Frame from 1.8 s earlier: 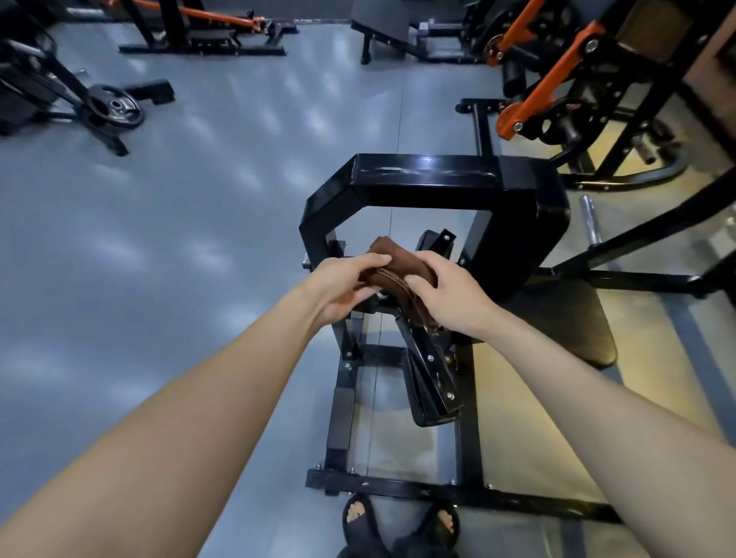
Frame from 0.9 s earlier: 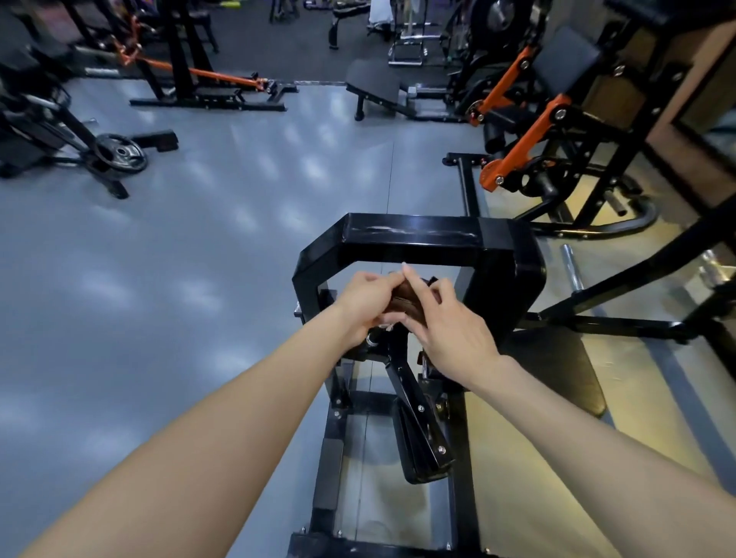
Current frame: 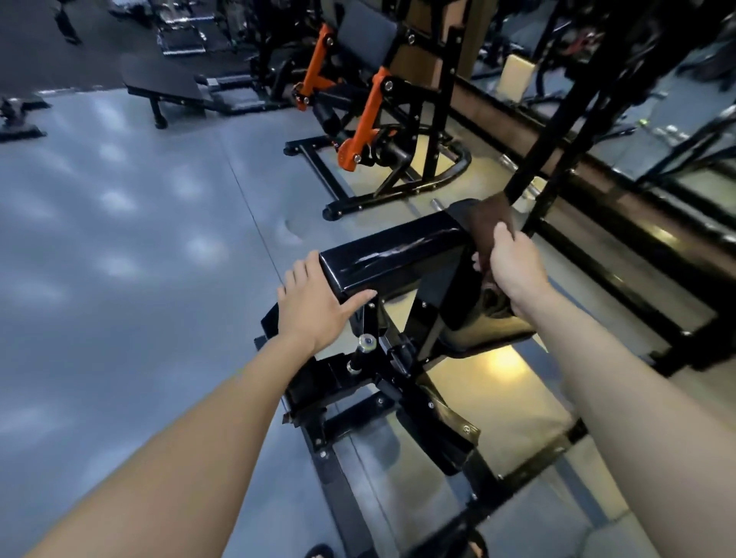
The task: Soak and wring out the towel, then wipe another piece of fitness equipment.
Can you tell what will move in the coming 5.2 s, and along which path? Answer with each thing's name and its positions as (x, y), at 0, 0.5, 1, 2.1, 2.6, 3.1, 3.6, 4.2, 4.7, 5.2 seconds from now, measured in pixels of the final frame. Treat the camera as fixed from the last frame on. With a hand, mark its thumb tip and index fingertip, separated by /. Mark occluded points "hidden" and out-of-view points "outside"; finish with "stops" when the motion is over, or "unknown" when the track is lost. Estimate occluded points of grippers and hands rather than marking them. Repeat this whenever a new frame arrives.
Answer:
brown towel: (489, 242) (434, 233) (396, 252) (387, 245) (345, 268) (343, 264) (391, 232) (363, 241) (340, 261) (368, 259)
left hand: (373, 287)/(318, 255) (371, 285)/(315, 251) (371, 287)/(316, 249) (359, 305)/(323, 261) stops
right hand: (503, 220)/(489, 235) (431, 244)/(443, 215) (409, 264)/(395, 233) (397, 258)/(393, 235) (362, 285)/(349, 257) (360, 281)/(341, 253) (399, 241)/(386, 220) (375, 255)/(369, 231) (358, 281)/(340, 252) (387, 274)/(370, 244)

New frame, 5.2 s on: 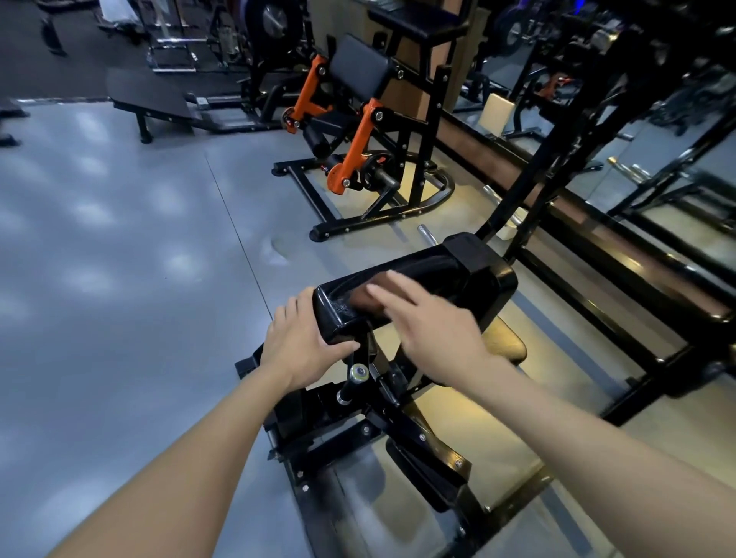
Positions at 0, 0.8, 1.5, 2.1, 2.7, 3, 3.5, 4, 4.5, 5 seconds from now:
brown towel: (370, 295) (383, 290) (417, 273) (410, 266) (338, 294) (363, 271) (324, 288) (354, 274) (400, 258) (395, 259)
right hand: (389, 311)/(372, 279) (400, 313)/(393, 276) (425, 290)/(413, 259) (419, 277)/(417, 251) (360, 319)/(338, 282) (380, 292)/(367, 263) (346, 306)/(324, 276) (368, 285)/(351, 261) (415, 265)/(398, 244) (408, 268)/(395, 243)

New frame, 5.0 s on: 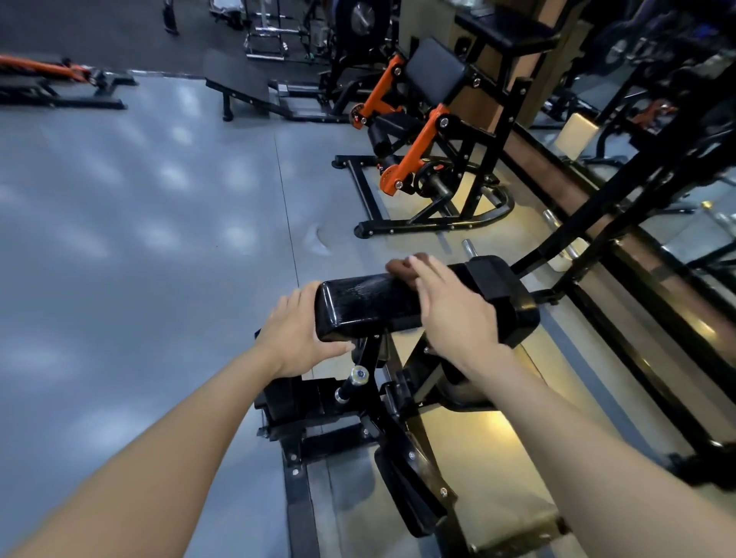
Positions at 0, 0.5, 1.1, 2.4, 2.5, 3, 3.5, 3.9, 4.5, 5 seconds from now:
brown towel: (405, 269) (374, 279) (298, 304) (290, 295) (352, 278) (393, 273) (393, 272) (432, 270) (330, 283) (329, 281)
left hand: (352, 343)/(327, 288) (325, 365)/(300, 289) (289, 375)/(287, 325) (302, 364)/(291, 327) (308, 366)/(292, 318) (357, 337)/(335, 295) (358, 339)/(335, 293) (356, 339)/(334, 293) (355, 336)/(336, 293) (351, 332)/(332, 296)
right hand: (415, 281)/(408, 253) (382, 291)/(380, 261) (312, 326)/(316, 286) (308, 306)/(299, 272) (367, 287)/(362, 258) (407, 282)/(407, 257) (411, 281)/(417, 258) (446, 279)/(453, 253) (349, 293)/(349, 265) (347, 291)/(338, 262)

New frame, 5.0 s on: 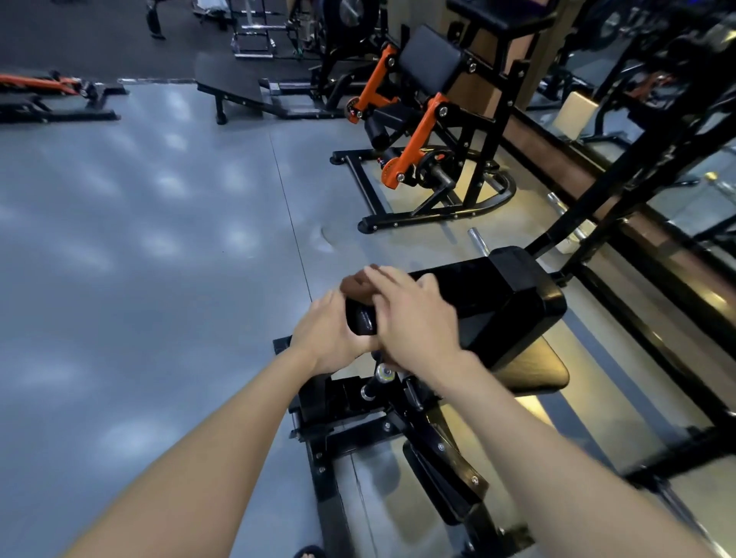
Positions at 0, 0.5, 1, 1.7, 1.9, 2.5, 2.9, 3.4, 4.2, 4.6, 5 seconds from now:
brown towel: (360, 285) (391, 294) (429, 292) (461, 284) (393, 295) (370, 310) (459, 344) (471, 353) (470, 261) (413, 278) (382, 282)
left hand: (384, 334)/(361, 298) (392, 338)/(363, 295) (391, 338)/(361, 294) (392, 338)/(363, 294) (391, 337)/(363, 297) (388, 338)/(359, 300) (384, 321)/(370, 265) (455, 370)/(469, 339) (387, 336)/(360, 289) (380, 343)/(354, 297) (379, 341)/(354, 296)
right hand: (379, 294)/(368, 266) (413, 302)/(400, 269) (444, 303)/(433, 269) (474, 296)/(470, 263) (417, 306)/(414, 273) (387, 321)/(380, 287) (469, 313)/(454, 311) (473, 351)/(454, 360) (476, 265)/(483, 265) (416, 295)/(420, 276) (385, 297)/(391, 280)

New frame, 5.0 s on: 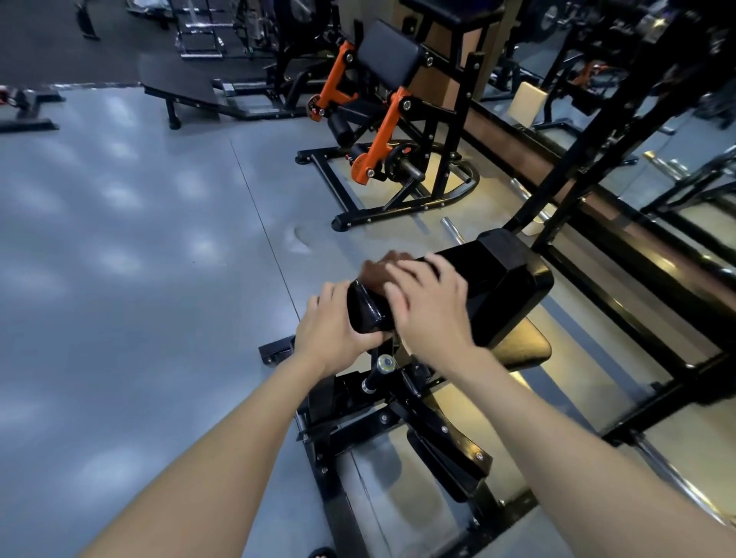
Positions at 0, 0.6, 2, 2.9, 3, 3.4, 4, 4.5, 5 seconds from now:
brown towel: (385, 273) (463, 247) (458, 258) (495, 248) (478, 252) (487, 253) (364, 291) (326, 303) (338, 287)
left hand: (389, 331)/(357, 290) (390, 330)/(357, 284) (389, 333)/(356, 286) (391, 330)/(355, 286) (390, 331)/(354, 287) (389, 330)/(353, 286) (349, 371)/(318, 337) (332, 390)/(308, 346) (344, 387)/(297, 331)
right hand: (392, 286)/(393, 270) (465, 253)/(462, 244) (463, 266)/(457, 251) (503, 257)/(505, 255) (483, 261)/(485, 259) (491, 264)/(493, 262) (374, 301)/(380, 276) (339, 324)/(342, 293) (347, 302)/(347, 278)

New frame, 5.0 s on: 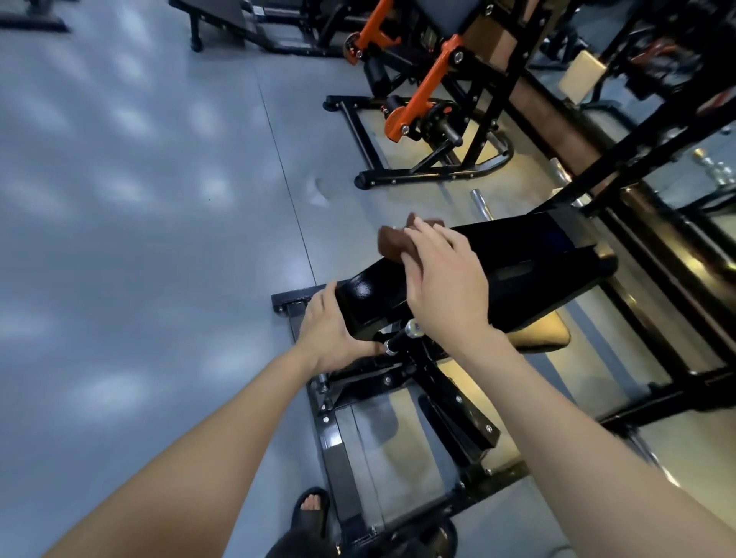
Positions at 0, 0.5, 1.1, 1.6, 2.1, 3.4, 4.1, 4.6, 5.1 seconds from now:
brown towel: (400, 240) (506, 224) (550, 373) (533, 396) (540, 404) (522, 391) (492, 238) (454, 241) (517, 225)
left hand: (387, 346)/(339, 282) (428, 291)/(397, 244) (561, 345)/(558, 377) (527, 365)/(538, 366) (522, 365)/(551, 386) (527, 358)/(529, 361) (480, 228)/(462, 233) (436, 253)/(418, 239) (446, 297)/(413, 249)
right hand: (408, 258)/(410, 232) (511, 230)/(508, 221) (588, 339)/(546, 336) (560, 386)/(539, 388) (572, 377)/(546, 377) (561, 355)/(544, 356) (537, 214)/(545, 184) (453, 223)/(489, 198) (518, 203)/(541, 198)

